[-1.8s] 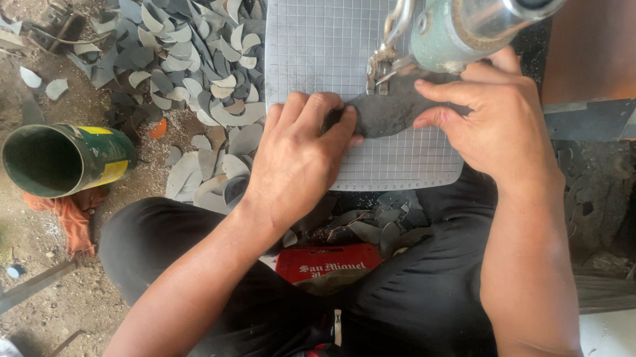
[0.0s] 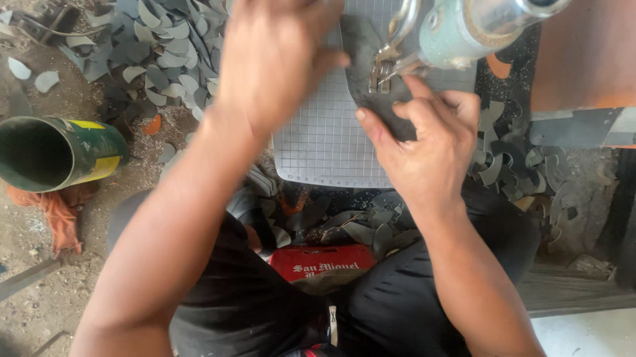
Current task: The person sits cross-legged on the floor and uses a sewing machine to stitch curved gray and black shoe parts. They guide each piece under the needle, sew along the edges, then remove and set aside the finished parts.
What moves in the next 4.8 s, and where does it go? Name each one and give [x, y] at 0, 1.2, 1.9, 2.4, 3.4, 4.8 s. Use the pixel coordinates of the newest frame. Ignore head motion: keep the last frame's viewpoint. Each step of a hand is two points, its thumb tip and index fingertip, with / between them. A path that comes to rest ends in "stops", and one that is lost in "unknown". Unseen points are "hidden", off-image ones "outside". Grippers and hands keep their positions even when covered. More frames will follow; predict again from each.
dark gray curved shoe piece: [378, 87] [380, 100] [369, 91] [377, 80] [375, 59] hidden
right hand: [360, 117]/[395, 111] [362, 149]/[387, 120] [351, 141]/[381, 107] [395, 114]/[406, 80] [387, 114]/[400, 85] [425, 56]/[430, 41]

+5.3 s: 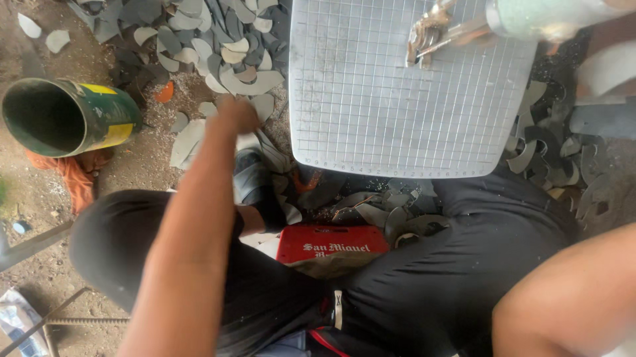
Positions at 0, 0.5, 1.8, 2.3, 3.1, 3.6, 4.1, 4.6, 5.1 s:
dark gray curved shoe piece: hidden hidden [395, 96] [444, 108] [429, 92] [427, 85] [426, 81] [415, 74] [410, 66]
left hand: [274, 88]/[260, 96] [329, 173]/[326, 166] [344, 128]/[341, 91] [350, 134]/[348, 117] [382, 130]/[374, 93] [376, 120]/[371, 84] [360, 82]/[374, 48] [364, 34]/outside [385, 35]/outside
right hand: [576, 78]/[579, 67] [635, 104]/[630, 96] [440, 143]/[444, 102] [367, 159]/[370, 146] [470, 100]/[475, 58] [473, 91]/[478, 54] [427, 116]/[461, 87] [402, 117]/[447, 108] [397, 101]/[431, 90]

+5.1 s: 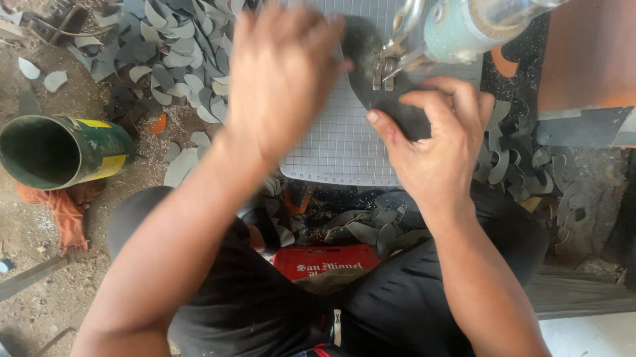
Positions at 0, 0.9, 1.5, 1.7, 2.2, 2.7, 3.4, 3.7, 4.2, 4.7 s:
dark gray curved shoe piece: [383, 87] [387, 91] [383, 98] [380, 95] [382, 77] [386, 77] [382, 66] [384, 55] [384, 47] [385, 40]
left hand: [358, 62]/[344, 28] [375, 124]/[348, 70] [356, 93]/[359, 42] [356, 83]/[366, 31] [393, 140]/[364, 98] [381, 126]/[363, 93] [371, 106]/[365, 69] [368, 94]/[367, 57] [368, 86]/[366, 57] [373, 74]/[370, 37]
right hand: [375, 119]/[403, 107] [389, 151]/[401, 120] [363, 139]/[383, 118] [361, 136]/[378, 118] [407, 101]/[417, 79] [412, 91]/[419, 72] [411, 88]/[417, 73] [411, 84]/[416, 78] [414, 78]/[419, 62] [419, 72]/[427, 51]

